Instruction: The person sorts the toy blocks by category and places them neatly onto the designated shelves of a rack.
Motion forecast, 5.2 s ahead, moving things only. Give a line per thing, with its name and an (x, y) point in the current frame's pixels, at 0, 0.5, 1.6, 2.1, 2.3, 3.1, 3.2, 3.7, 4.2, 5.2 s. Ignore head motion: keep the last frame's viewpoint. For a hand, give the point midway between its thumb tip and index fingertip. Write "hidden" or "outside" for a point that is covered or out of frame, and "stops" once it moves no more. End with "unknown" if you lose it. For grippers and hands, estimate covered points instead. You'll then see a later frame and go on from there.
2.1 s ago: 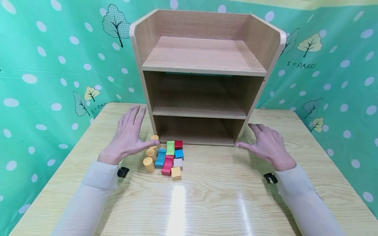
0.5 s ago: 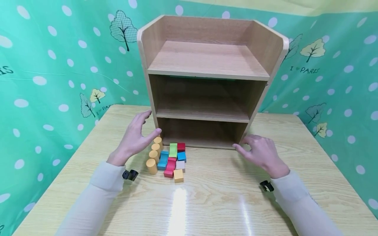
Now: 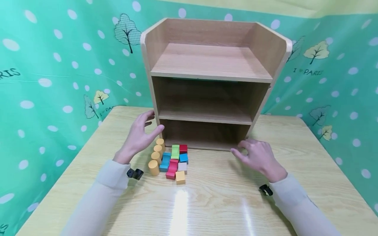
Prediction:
right hand: (235, 151) (230, 151) (219, 149) (211, 148) (208, 147) (195, 150) (193, 151) (186, 160) (180, 168) (175, 180)

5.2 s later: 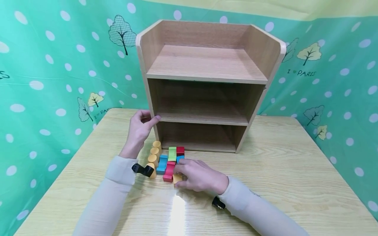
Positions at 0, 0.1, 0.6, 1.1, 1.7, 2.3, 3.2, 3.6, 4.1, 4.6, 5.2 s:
yellow wooden cube: (177, 180) (177, 180) (177, 179) (177, 180) (178, 182) (180, 181) (180, 182) (180, 182) (179, 180) (179, 174) (180, 169)
right hand: (172, 183) (172, 183) (172, 185) (172, 184) (174, 186) (175, 185) (177, 186) (176, 186) (176, 182) (176, 177) (177, 170)

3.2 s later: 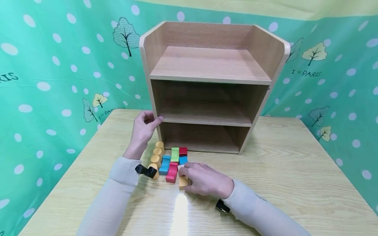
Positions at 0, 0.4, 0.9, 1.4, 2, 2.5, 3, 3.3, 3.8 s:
yellow wooden cube: (183, 183) (183, 183) (182, 181) (182, 175) (183, 169) (184, 161) (184, 150) (184, 143) (185, 131)
right hand: (179, 186) (179, 186) (178, 183) (179, 177) (180, 171) (180, 164) (181, 153) (181, 145) (183, 132)

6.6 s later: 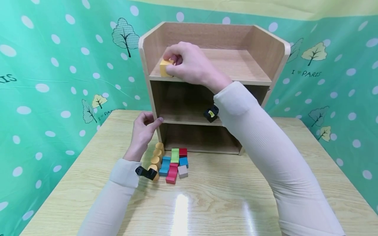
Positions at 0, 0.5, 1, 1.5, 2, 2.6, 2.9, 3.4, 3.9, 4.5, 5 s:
right hand: (164, 63) (169, 62) (179, 64) (189, 71) (193, 88) (194, 113) (194, 122) (191, 135) (186, 145) (182, 154) (178, 161)

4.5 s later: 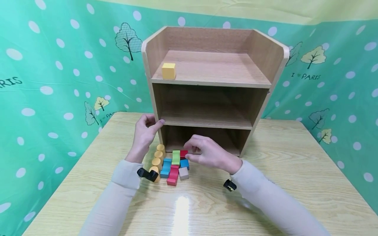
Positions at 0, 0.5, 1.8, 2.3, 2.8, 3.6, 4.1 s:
right hand: (183, 156) (179, 162) (179, 170) (179, 172) (179, 176) stops

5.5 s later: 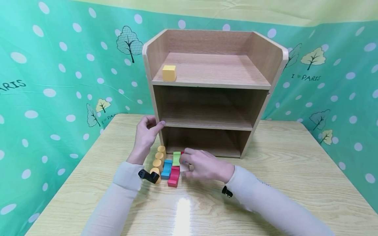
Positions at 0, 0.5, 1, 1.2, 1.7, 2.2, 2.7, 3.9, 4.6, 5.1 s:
pale whitish wooden cube: (184, 168) (187, 156) (187, 143) (186, 140) (184, 126) (183, 107) (185, 90) (188, 74) stops
right hand: (180, 171) (181, 159) (182, 146) (182, 142) (181, 127) (180, 107) (181, 89) (186, 71) (186, 70) (189, 70)

